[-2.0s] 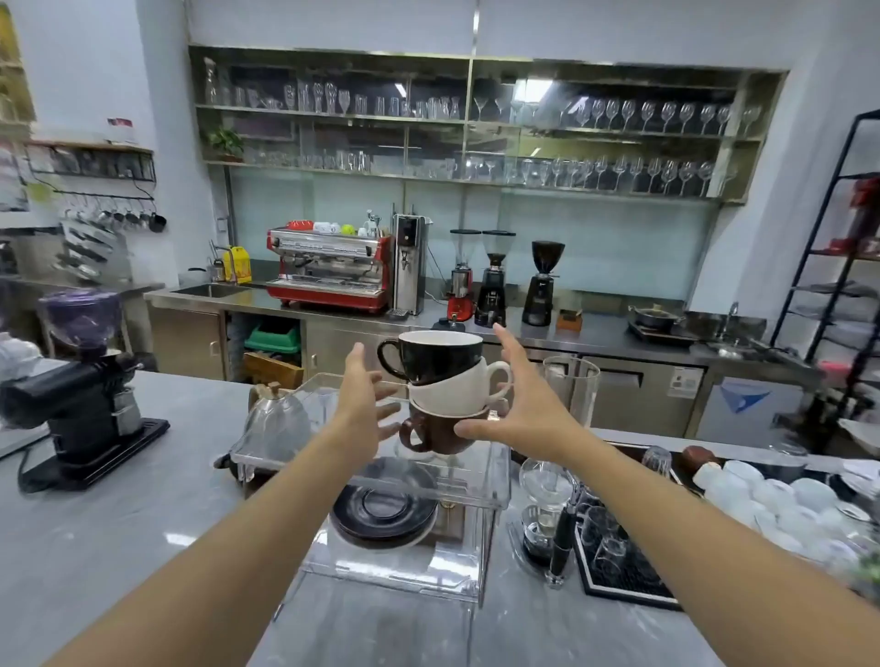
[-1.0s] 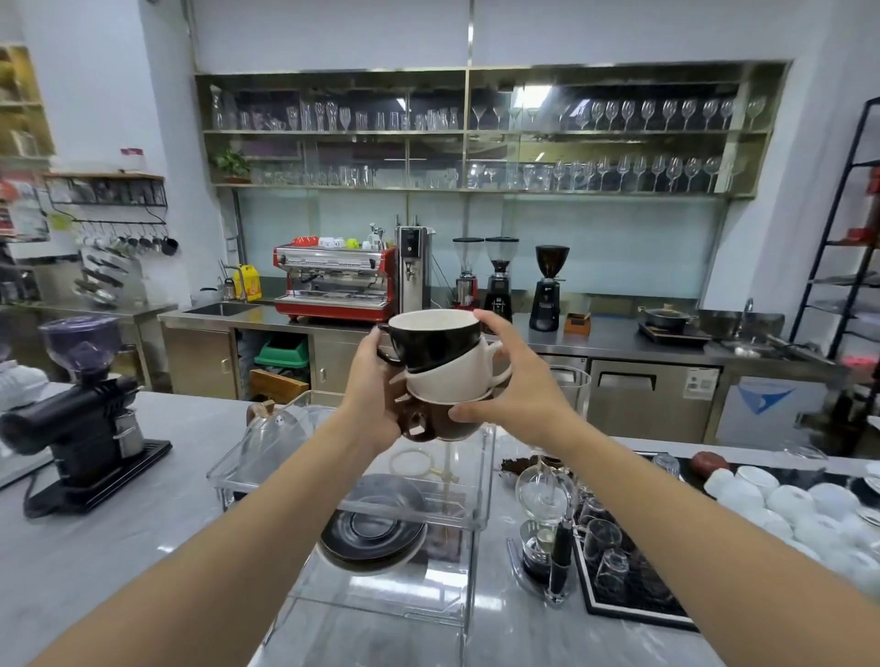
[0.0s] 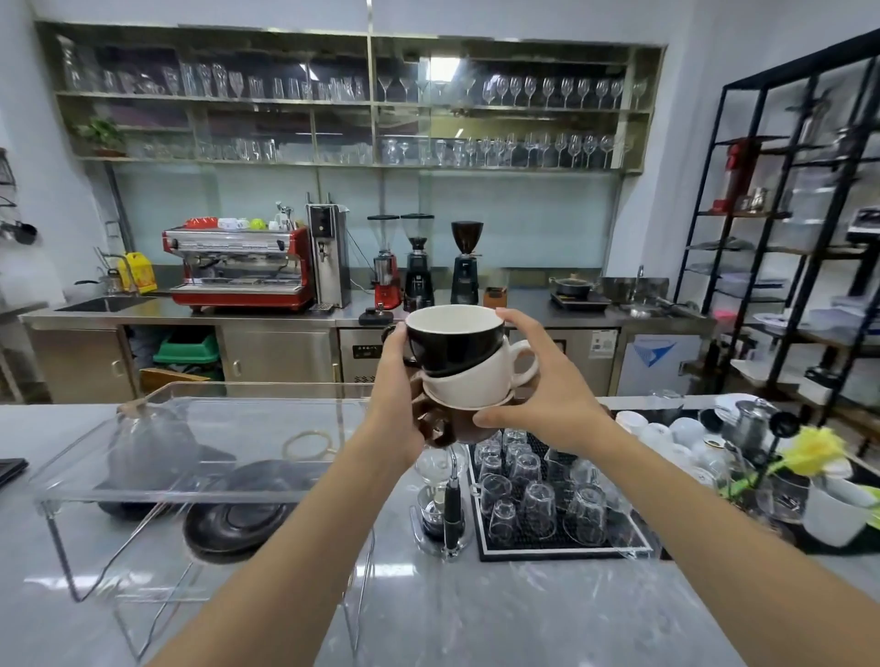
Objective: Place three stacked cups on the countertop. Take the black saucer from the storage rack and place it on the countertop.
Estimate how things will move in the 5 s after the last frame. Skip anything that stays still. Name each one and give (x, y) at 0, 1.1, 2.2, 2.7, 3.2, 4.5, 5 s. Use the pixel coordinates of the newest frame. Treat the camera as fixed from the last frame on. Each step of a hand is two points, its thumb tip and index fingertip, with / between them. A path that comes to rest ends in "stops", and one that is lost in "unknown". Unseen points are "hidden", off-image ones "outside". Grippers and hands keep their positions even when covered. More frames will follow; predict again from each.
black cup: (454, 337) (445, 507) (437, 536) stops
white cup: (467, 382) (460, 554) (451, 582) stops
brown cup: (458, 424) (445, 588) (435, 611) stops
left hand: (407, 322)/(456, 347) (414, 500)/(442, 510) (407, 532)/(434, 536) (412, 530)/(435, 536) (400, 538)/(425, 538) outside/(180, 642) (190, 605)/(170, 550)
right hand: (476, 418)/(492, 313) (461, 592)/(475, 491) (456, 620)/(465, 522) (455, 617)/(467, 523) (459, 606)/(479, 510) outside/(283, 629) (208, 602)/(248, 521)

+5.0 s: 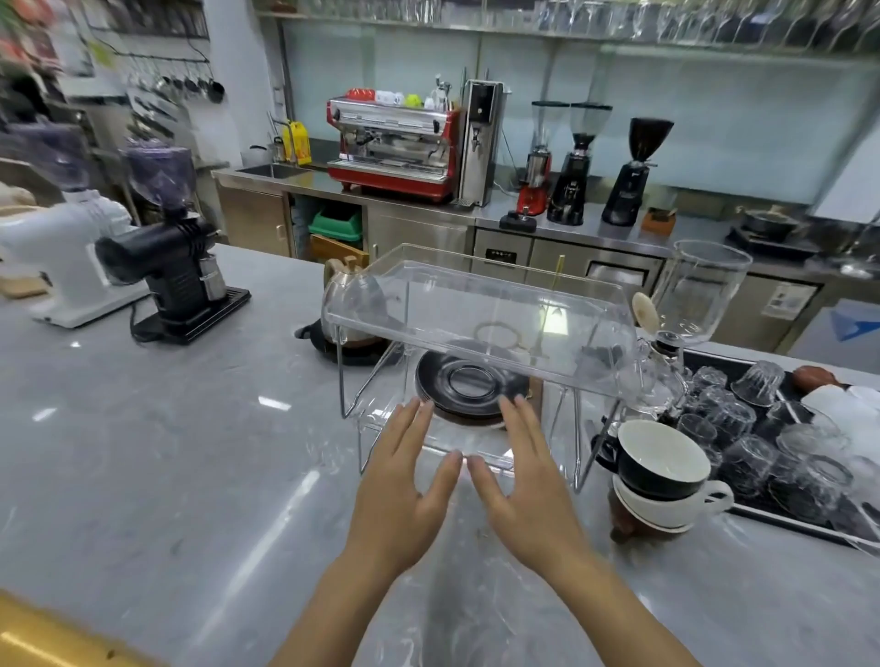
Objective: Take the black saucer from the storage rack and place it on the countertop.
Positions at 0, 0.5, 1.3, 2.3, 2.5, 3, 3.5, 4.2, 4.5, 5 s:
black saucer: (472, 380) (471, 377) (468, 376) (441, 438) (450, 469) (518, 584) (643, 638) (787, 628) (799, 611) (792, 587)
brown saucer: (470, 418) (469, 421) (465, 419) (437, 508) (445, 550) outside outside outside outside outside
white saucer: (470, 425) (469, 428) (465, 426) (436, 515) (444, 557) outside outside outside outside (861, 649)
left hand: (458, 451)/(429, 398) (444, 375)/(451, 353) (447, 353)/(457, 338) (384, 418)/(386, 392) (382, 449)/(385, 419) (424, 555)/(452, 533) (551, 599)/(570, 572) (711, 602)/(724, 570) (726, 588)/(733, 559) (726, 572)/(728, 545)
right hand: (470, 453)/(500, 392) (488, 391)/(512, 355) (483, 377)/(521, 352) (476, 444)/(513, 397) (490, 478)/(526, 424) (582, 593)/(601, 531) (729, 660)/(727, 598) (862, 650)/(845, 596) (869, 626)/(853, 578) (851, 601)/(837, 556)

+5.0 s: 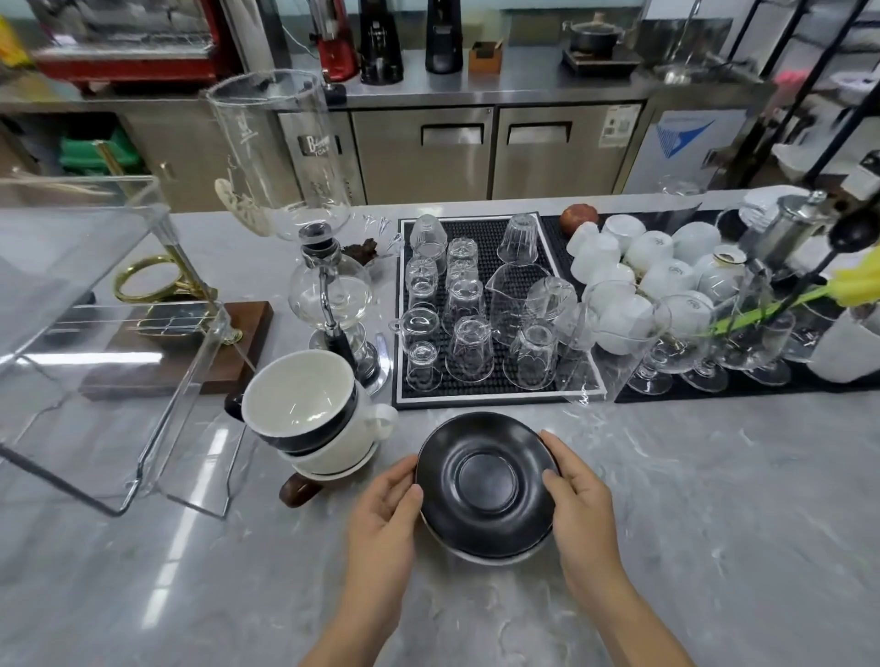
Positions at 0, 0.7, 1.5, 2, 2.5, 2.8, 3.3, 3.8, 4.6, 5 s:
black saucer: (485, 483) (489, 459) (491, 461) (491, 462) (490, 460) (490, 460) (496, 470) (436, 552) (304, 647) (304, 656)
brown saucer: (487, 557) (492, 522) (496, 530) (473, 496) stops
white saucer: (487, 562) (491, 535) (493, 533) stops
left hand: (418, 493)/(420, 463) (428, 472)/(429, 443) (418, 481)/(424, 464) (424, 469)/(427, 503) (436, 469)/(415, 513) (436, 470)/(413, 515) (435, 482)/(414, 528) (362, 571)/(332, 623) outside outside
right hand: (543, 473)/(537, 430) (544, 447)/(539, 407) (568, 455)/(559, 431) (572, 446)/(569, 478) (545, 448)/(573, 486) (547, 450)/(575, 487) (559, 459)/(584, 503) (506, 548)/(537, 612) (360, 653)/outside (357, 664)/outside

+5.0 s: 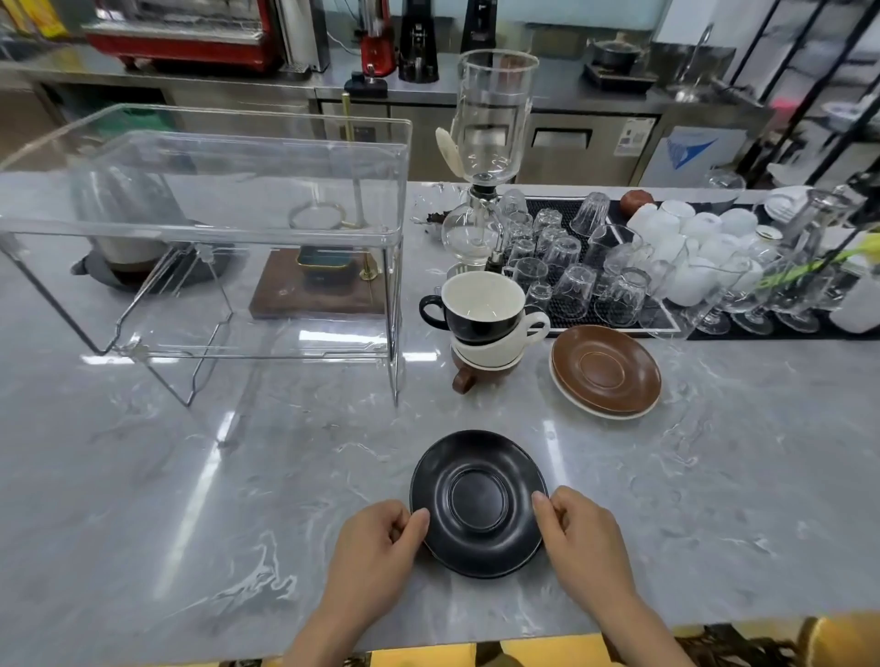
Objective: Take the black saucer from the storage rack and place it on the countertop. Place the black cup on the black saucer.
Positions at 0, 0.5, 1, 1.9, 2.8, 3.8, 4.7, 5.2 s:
black cup: (481, 305) (481, 305) (481, 305) (481, 305) (485, 303) (504, 387) (485, 479) (483, 487)
left hand: (423, 510)/(401, 548) (425, 510)/(399, 548) (428, 473)/(402, 514) (477, 354)/(442, 326) (481, 326)/(459, 303) (478, 421)/(480, 395) (443, 497)/(459, 493) (439, 502)/(443, 511)
right hand: (536, 494)/(561, 534) (531, 494)/(558, 529) (547, 465)/(585, 505) (517, 340)/(532, 292) (495, 340)/(510, 271) (519, 446)/(529, 355) (499, 545)/(503, 454) (501, 556)/(510, 464)

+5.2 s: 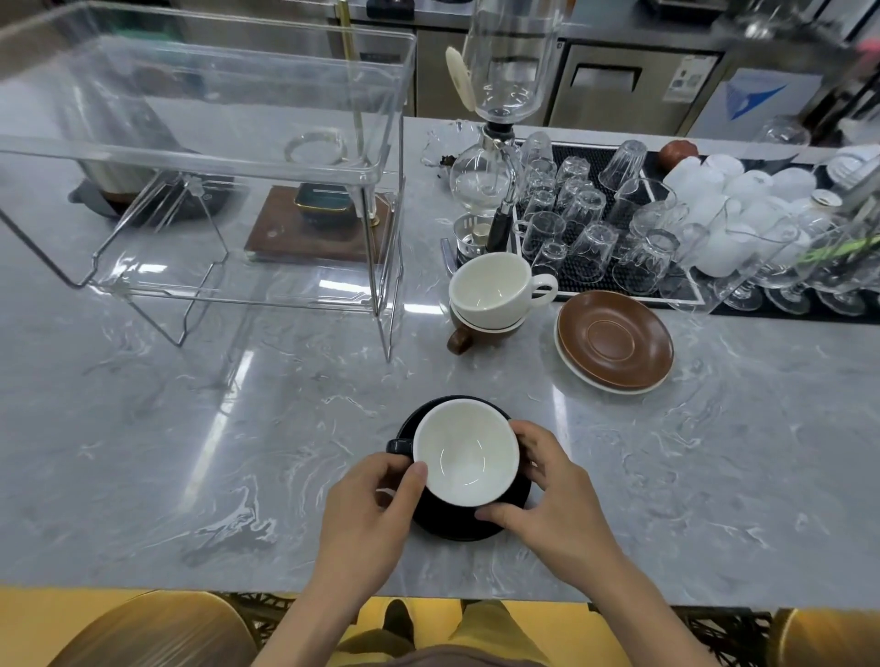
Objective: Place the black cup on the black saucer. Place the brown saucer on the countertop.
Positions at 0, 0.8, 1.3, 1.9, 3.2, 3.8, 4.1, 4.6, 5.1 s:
brown saucer: (615, 340) (615, 340) (615, 340) (615, 340) (601, 350) (614, 341) (622, 380) (616, 459) (606, 482)
left hand: (418, 464)/(421, 472) (450, 390)/(440, 373) (491, 341)/(453, 302) (522, 315)/(481, 272) (575, 338)/(555, 351) (585, 336)/(577, 347) (596, 375)/(589, 397) (593, 464)/(581, 494) (588, 491)/(579, 523)
right hand: (476, 522)/(495, 432) (511, 422)/(541, 355) (536, 339)/(555, 294) (543, 280)/(540, 276) (661, 335)/(676, 364) (687, 329)/(705, 363) (704, 366)/(730, 407) (702, 445)/(728, 489) (693, 469)/(720, 514)

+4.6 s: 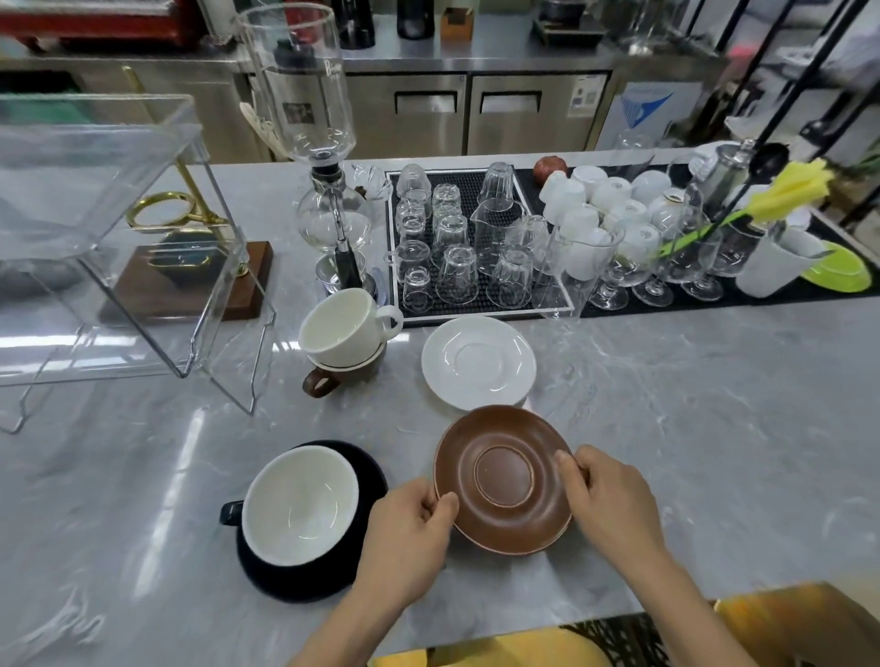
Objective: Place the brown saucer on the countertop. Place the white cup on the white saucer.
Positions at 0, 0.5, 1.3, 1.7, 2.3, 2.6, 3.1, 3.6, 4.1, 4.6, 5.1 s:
white cup: (342, 327) (342, 327) (342, 327) (342, 327) (342, 327) (345, 321) (340, 316) (354, 311) (429, 292) (472, 305) (478, 334)
brown saucer: (503, 477) (502, 503) stops
left hand: (450, 492)/(431, 528) (449, 521)/(435, 559) (457, 459)/(434, 479) (368, 401)/(330, 367) (363, 336)/(308, 299) (370, 337)/(331, 298) (371, 331)/(292, 274) (389, 341)/(316, 281) (451, 340)/(391, 253) (471, 349)/(441, 268) (484, 376)/(457, 301)
right hand: (561, 453)/(585, 495) (557, 479)/(583, 522) (508, 425)/(532, 448) (439, 397)/(442, 358) (385, 323)/(387, 303) (384, 310)/(378, 315) (383, 304)/(383, 316) (408, 305)/(404, 319) (487, 299)/(482, 309) (526, 311)/(521, 309) (525, 341)/(524, 341)

